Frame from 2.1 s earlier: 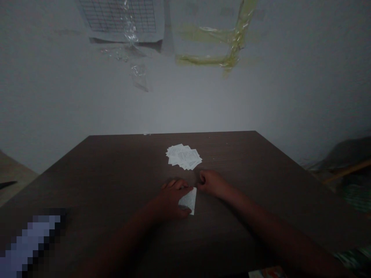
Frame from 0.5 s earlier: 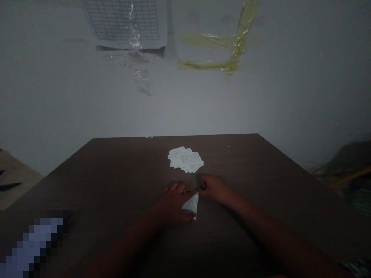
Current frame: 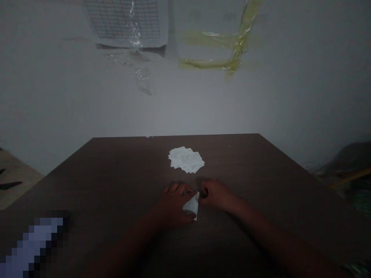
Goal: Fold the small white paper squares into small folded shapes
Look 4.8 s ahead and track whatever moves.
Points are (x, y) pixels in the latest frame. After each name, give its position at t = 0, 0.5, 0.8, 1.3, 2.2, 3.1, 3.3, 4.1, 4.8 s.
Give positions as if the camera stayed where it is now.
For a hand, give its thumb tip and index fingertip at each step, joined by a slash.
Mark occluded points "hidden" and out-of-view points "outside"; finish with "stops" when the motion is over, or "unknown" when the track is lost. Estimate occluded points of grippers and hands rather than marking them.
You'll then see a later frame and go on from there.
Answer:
right hand: (202, 202)/(204, 199) (201, 191)/(204, 191) (203, 201)/(207, 198) (199, 195)/(203, 194) (198, 221)/(196, 216) (199, 203)/(200, 200) (195, 220)/(193, 212) (199, 193)/(203, 190) (199, 202)/(201, 200)

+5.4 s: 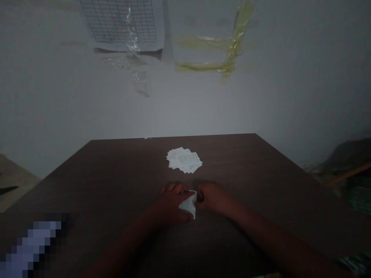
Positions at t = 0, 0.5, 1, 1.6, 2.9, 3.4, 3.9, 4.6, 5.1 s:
left hand: (189, 219)/(195, 196) (187, 220)/(195, 196) (187, 219)/(195, 196) (189, 220)/(196, 195) (190, 216)/(191, 190) (181, 199)/(186, 192) (179, 202)/(183, 198) (180, 202)/(187, 198) (178, 200)/(186, 196)
right hand: (197, 206)/(198, 203) (197, 206)/(199, 201) (197, 222)/(195, 215) (198, 188)/(202, 188) (192, 198)/(189, 192) (195, 194)/(194, 195) (195, 205)/(188, 204) (190, 209)/(188, 211) (192, 210)/(188, 210)

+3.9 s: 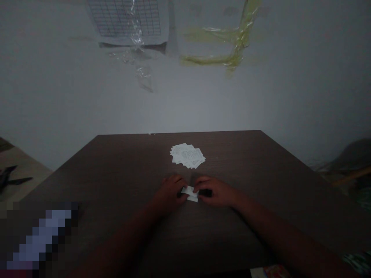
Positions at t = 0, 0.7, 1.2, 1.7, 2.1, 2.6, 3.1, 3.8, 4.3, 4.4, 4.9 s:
right hand: (197, 199)/(191, 198) (192, 203)/(190, 205) (195, 203)/(191, 204) (194, 204)/(190, 203) (193, 206)/(190, 207) (191, 207)/(189, 207) (191, 206)/(188, 207) (188, 199)/(183, 199) stops

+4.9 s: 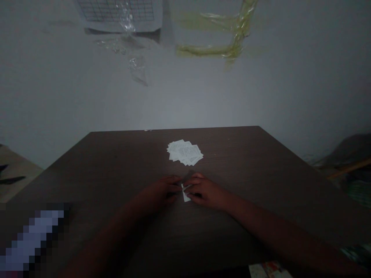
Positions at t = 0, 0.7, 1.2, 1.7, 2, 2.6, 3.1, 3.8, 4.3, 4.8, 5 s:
left hand: (174, 197)/(186, 193) (183, 198)/(187, 194) (178, 198)/(184, 194) (177, 201)/(183, 192) (174, 201)/(185, 191) (179, 195)/(183, 188) stops
right hand: (185, 196)/(182, 198) (186, 200)/(181, 198) (187, 200)/(182, 198) (187, 199)/(181, 197) (186, 199)/(183, 198) (186, 199)/(181, 197) (189, 195)/(186, 197) (191, 197)/(187, 195) (191, 197)/(187, 195) (189, 190)/(186, 192) (189, 190)/(187, 192)

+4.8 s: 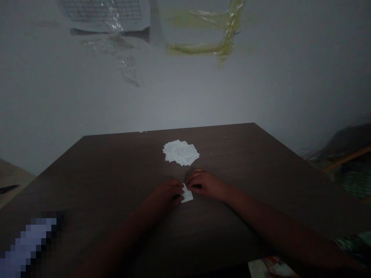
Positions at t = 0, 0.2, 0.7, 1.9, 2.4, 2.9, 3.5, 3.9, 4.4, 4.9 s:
small white lined paper square: (187, 193) (187, 194) (187, 193) (188, 191) (187, 192) (184, 189) (184, 188) (186, 188) (183, 185) (183, 186)
left hand: (178, 197)/(185, 198) (179, 197)/(185, 198) (178, 197)/(185, 196) (182, 198)/(187, 199) (180, 198)/(187, 195) (177, 199)/(180, 199) (174, 194)/(181, 192) (179, 193)/(183, 194) (169, 189)/(172, 193) (177, 194)/(182, 197)
right hand: (187, 190)/(184, 192) (187, 190)/(184, 193) (191, 199)/(185, 192) (192, 196)/(191, 187) (193, 182)/(193, 177) (194, 187)/(193, 188) (187, 192)/(183, 187) (186, 190)/(186, 193) (190, 184)/(191, 187) (186, 192)/(189, 195)

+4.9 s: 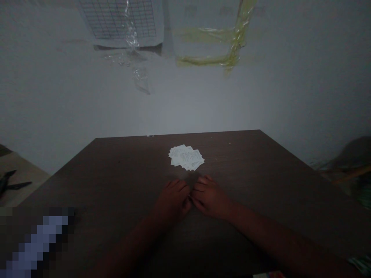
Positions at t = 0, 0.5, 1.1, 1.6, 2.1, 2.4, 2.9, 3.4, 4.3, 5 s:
left hand: (182, 199)/(187, 202) (174, 194)/(178, 196) (184, 201)/(188, 203) (175, 194)/(179, 196) (182, 197)/(186, 199) (181, 198)/(185, 200) (177, 194)/(181, 191) (185, 195)/(188, 200) stops

